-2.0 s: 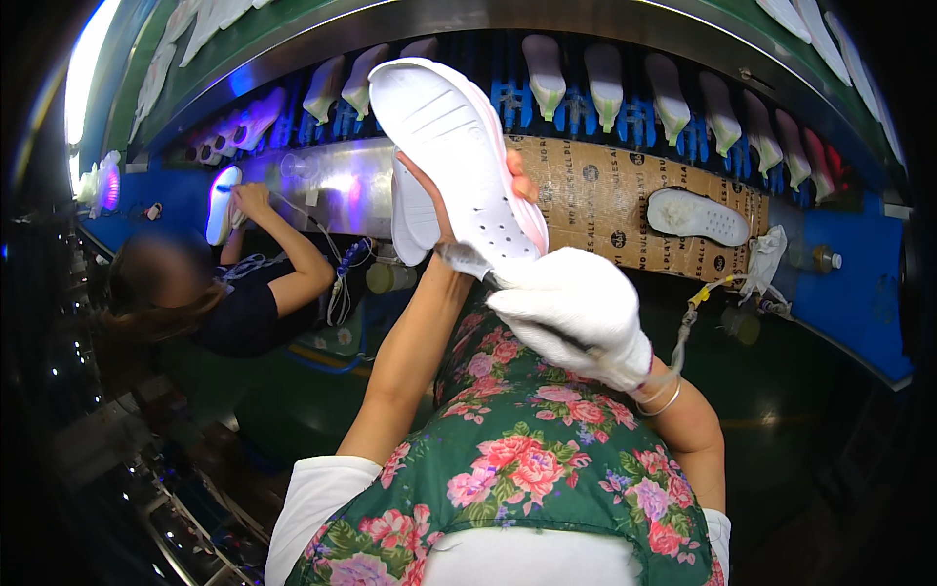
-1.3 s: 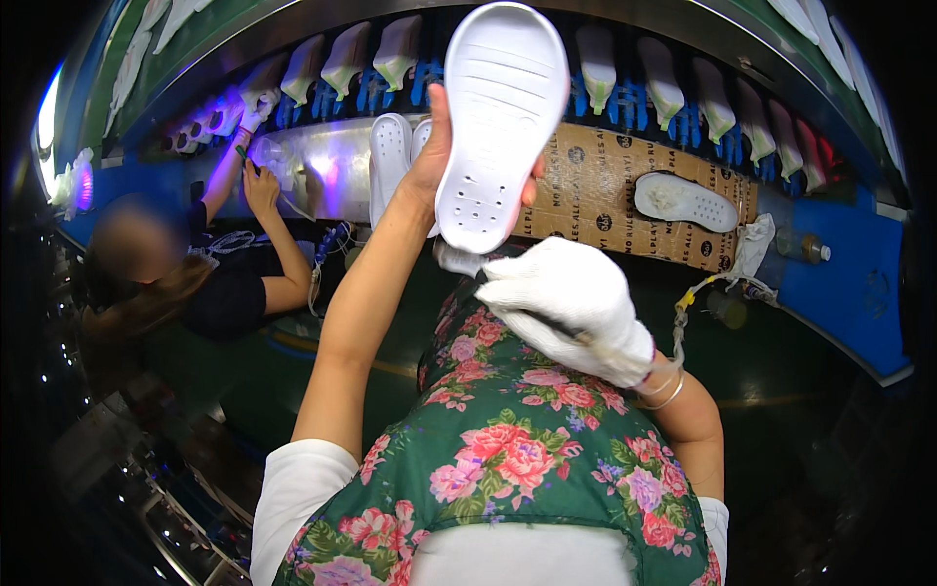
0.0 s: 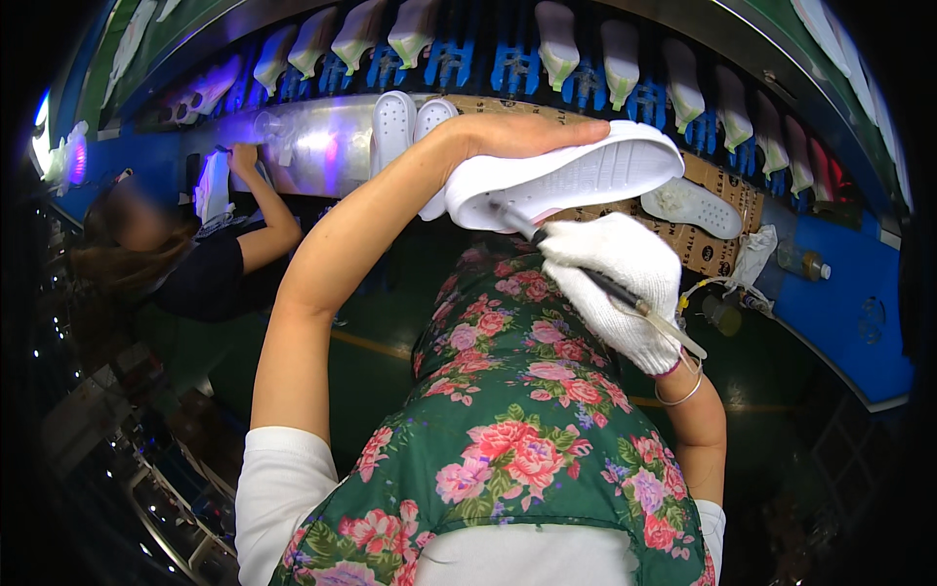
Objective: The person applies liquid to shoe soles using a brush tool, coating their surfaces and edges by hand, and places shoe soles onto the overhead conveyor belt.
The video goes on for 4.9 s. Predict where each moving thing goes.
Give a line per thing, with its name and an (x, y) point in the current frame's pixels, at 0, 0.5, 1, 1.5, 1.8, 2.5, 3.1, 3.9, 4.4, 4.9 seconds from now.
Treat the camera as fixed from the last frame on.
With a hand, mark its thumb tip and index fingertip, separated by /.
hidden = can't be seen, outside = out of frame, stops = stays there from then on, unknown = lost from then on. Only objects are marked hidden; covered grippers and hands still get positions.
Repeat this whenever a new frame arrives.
glue brush with feed tube: (539, 237) (616, 209) (602, 201) (594, 208) (598, 141) (596, 149) (585, 173) (545, 243) (556, 255) (581, 249)
white shoe sole with pink trim: (565, 179) (566, 153) (590, 179) (546, 152) (555, 156) (544, 130) (535, 97) (581, 86) (656, 137) (611, 127)
left hand: (611, 131)/(580, 145) (562, 78)/(606, 136) (560, 165)/(588, 160) (476, 152)/(574, 134) (486, 152)/(589, 143) (482, 128)/(590, 123) (467, 104)/(591, 104) (473, 67)/(612, 85) (542, 73)/(644, 115) (541, 83)/(612, 112)
right hand: (554, 274)/(548, 255) (632, 227)/(634, 200) (616, 220)/(620, 199) (607, 232)/(615, 208) (603, 205)/(609, 175) (588, 207)/(598, 178) (577, 229)/(585, 201) (558, 280)/(555, 263) (566, 297)/(567, 275) (597, 261)/(600, 236)

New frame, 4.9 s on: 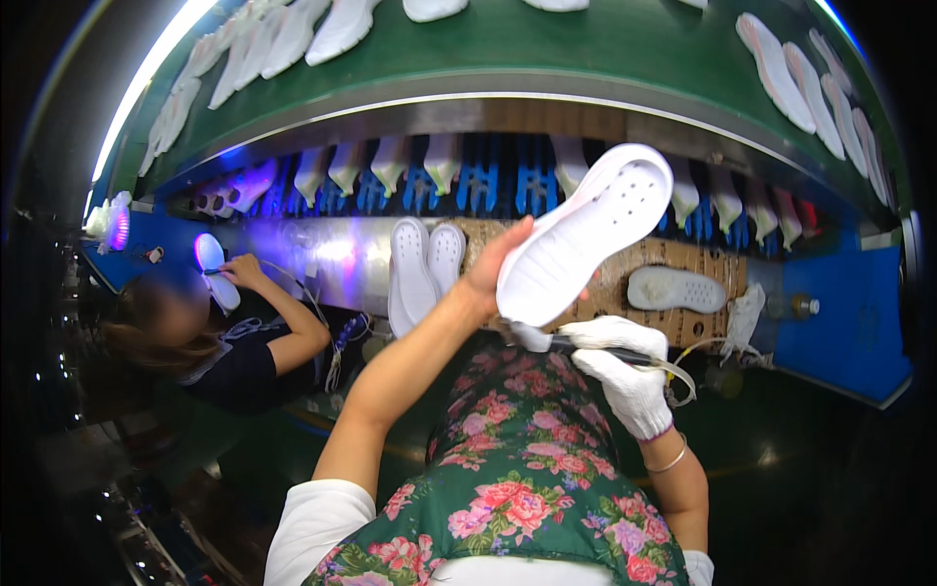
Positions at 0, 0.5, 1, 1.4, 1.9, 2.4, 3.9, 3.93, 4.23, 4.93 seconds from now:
glue brush with feed tube: (562, 343) (661, 332) (617, 336) (588, 337) (590, 343) (640, 297) (447, 308) (443, 318) (450, 311) (443, 351)
white shoe sole with pink trim: (583, 237) (581, 234) (715, 67) (717, 59) (712, 43) stops
white shoe sole with pink trim: (556, 4) (556, 4) outside outside outside (369, 269) (468, 298) (465, 296) (452, 284) (410, 247)
left hand: (523, 210)/(586, 222) (510, 244)/(599, 226) (722, 77)/(732, 93) (733, 91)/outside (503, 10)/outside (289, 237)/(295, 203) (410, 269)/(492, 243) (407, 269)/(489, 242) (380, 264)/(488, 247) (346, 242)/(445, 225)
right hand: (577, 351)/(576, 330) (661, 349)/(669, 328) (622, 344)/(626, 331) (596, 344)/(601, 332) (600, 348)/(602, 335) (656, 310)/(655, 286) (475, 342)/(455, 328) (475, 343)/(458, 328) (472, 350)/(448, 337) (466, 383)/(436, 370)

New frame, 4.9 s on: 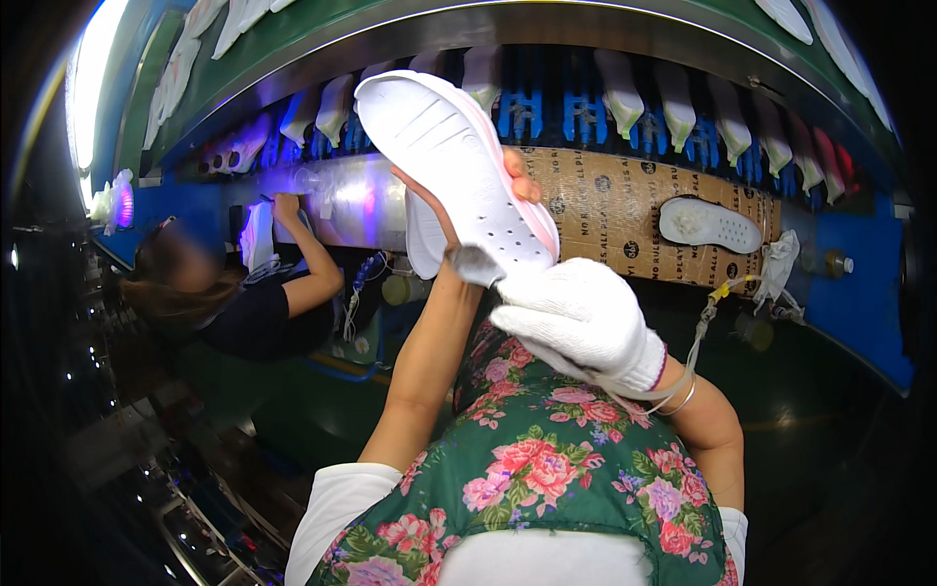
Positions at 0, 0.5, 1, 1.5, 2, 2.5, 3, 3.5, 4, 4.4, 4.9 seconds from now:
glue brush with feed tube: (508, 289) (520, 263) (509, 297) (527, 278) (521, 262) (601, 200) (579, 236) (573, 186) (572, 173) (555, 191) (574, 213)
white shoe sole with pink trim: (458, 173) (491, 155) (553, 191) (560, 219) (546, 182) (551, 202) (560, 210) (546, 185) (561, 187) (556, 166) (533, 153)
left hand: (381, 173)/(498, 147) (407, 123)/(538, 120) (515, 130)/(590, 184) (598, 170)/(583, 178) (561, 121)/(571, 166) (516, 164)/(584, 181) (501, 189)/(553, 174) (480, 189)/(580, 165) (503, 195)/(586, 174) (498, 178)/(593, 165) (472, 167)/(579, 151)
right hand: (531, 324)/(504, 311) (535, 304)/(515, 292) (531, 332)/(513, 321) (541, 316)/(524, 307) (544, 296)/(533, 277) (616, 216)/(617, 193) (594, 262)/(593, 242) (591, 236)/(589, 211) (575, 227)/(577, 192) (560, 243)/(561, 207) (580, 259)/(579, 238)

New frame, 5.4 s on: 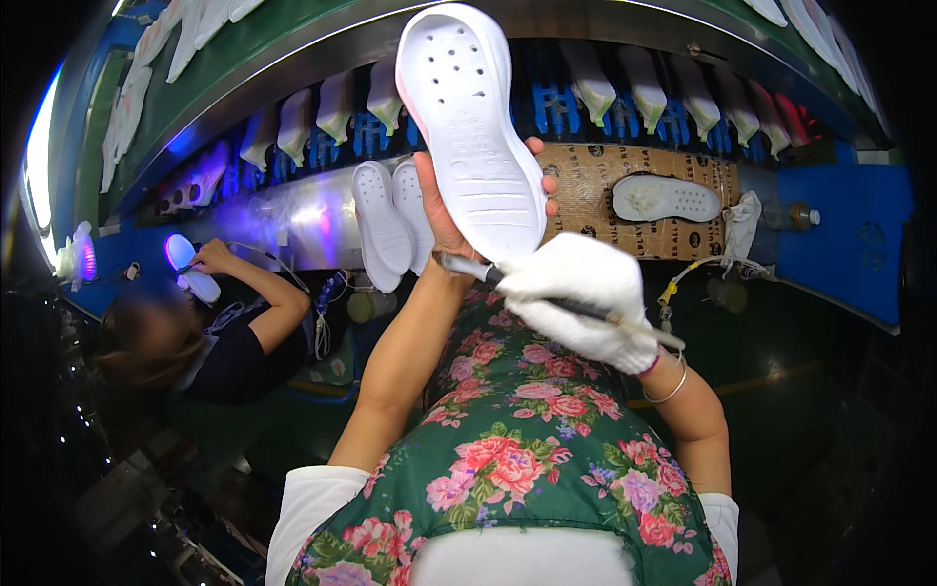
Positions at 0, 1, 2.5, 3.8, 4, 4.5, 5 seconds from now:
glue brush with feed tube: (493, 275) (502, 292) (588, 236) (456, 207) (455, 236) (437, 239) (426, 300)
white shoe sole with pink trim: (471, 139) (567, 155) outside stops
white shoe sole with pink trim: hidden hidden outside (472, 246) (465, 250) (444, 230) (391, 196)
left hand: (402, 156)/(511, 120) (459, 143)/(568, 132) outside (408, 224)/(498, 191) (401, 229)/(488, 193) (369, 216)/(452, 174) (335, 212)/(456, 201)
right hand: (527, 289)/(517, 275) (526, 318)/(515, 301) (607, 240)/(608, 222) (474, 247)/(451, 235) (485, 256)/(472, 240) (469, 280)/(441, 266) (466, 315)/(439, 304)

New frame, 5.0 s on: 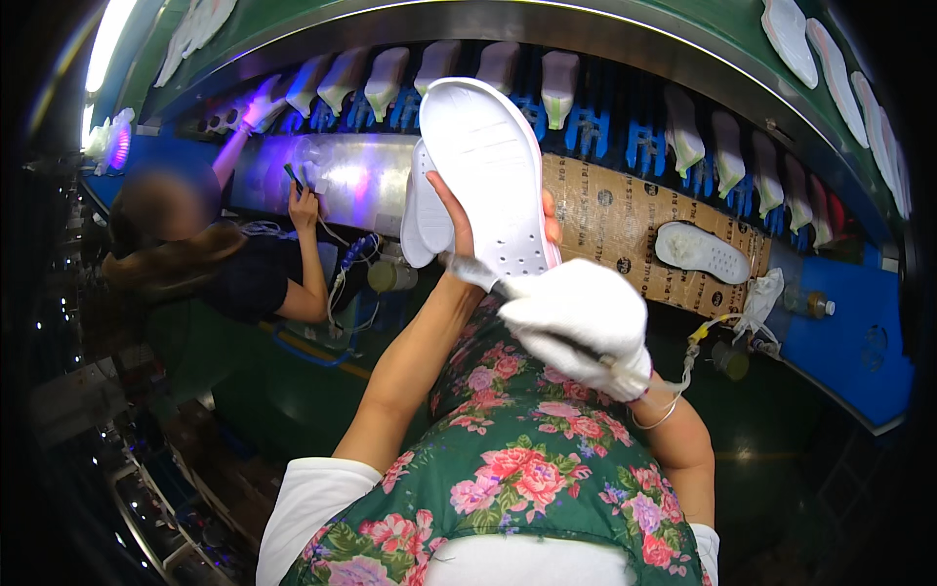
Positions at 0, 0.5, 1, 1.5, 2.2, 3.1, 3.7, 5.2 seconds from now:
glue brush with feed tube: (504, 289) (506, 282) (524, 281) (521, 293) (531, 287) (608, 233) (582, 252) (547, 245)
white shoe sole with pink trim: (490, 179) (479, 166) (510, 165) (572, 210) (565, 241) (572, 224) (549, 212) (545, 160)
left hand: (418, 176)/(545, 203) (398, 160)/(524, 162) (425, 125)/(555, 140) (547, 150)/(600, 193) (617, 208)/(593, 218) (564, 198)/(601, 200) (492, 221)/(565, 193) (483, 168)/(590, 170)
right hand: (534, 313)/(520, 296) (520, 322)/(507, 313) (540, 318)/(526, 299) (537, 332)/(519, 315) (553, 309)/(547, 293) (622, 254)/(624, 233) (595, 279)/(599, 255) (560, 283)/(555, 265)

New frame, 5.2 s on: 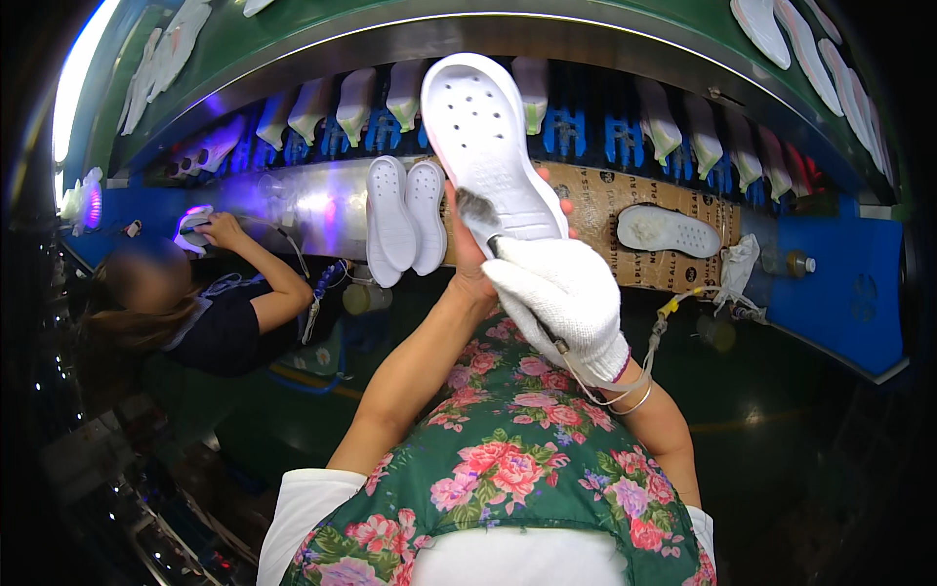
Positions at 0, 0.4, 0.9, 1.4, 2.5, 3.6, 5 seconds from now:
glue brush with feed tube: (498, 246) (493, 281) (507, 279) (495, 305) (503, 293) (650, 263) (618, 261)
white shoe sole with pink trim: (490, 164) (480, 159) (535, 167) (567, 183) (554, 174) (577, 7) outside
white shoe sole with pink trim: hidden hidden hidden hidden hidden outside (343, 149)
left hand: (432, 181)/(537, 167) (412, 171)/(523, 156) (425, 158)/(545, 148) (454, 157)/(571, 167) (474, 141)/(561, 147) outside (243, 137)/(252, 112)
right hand: (517, 281)/(507, 264) (520, 301)/(512, 278) (522, 315)/(511, 299) (514, 339)/(501, 320) (521, 322)/(507, 309) (662, 279)/(668, 259) (638, 270)/(636, 248)

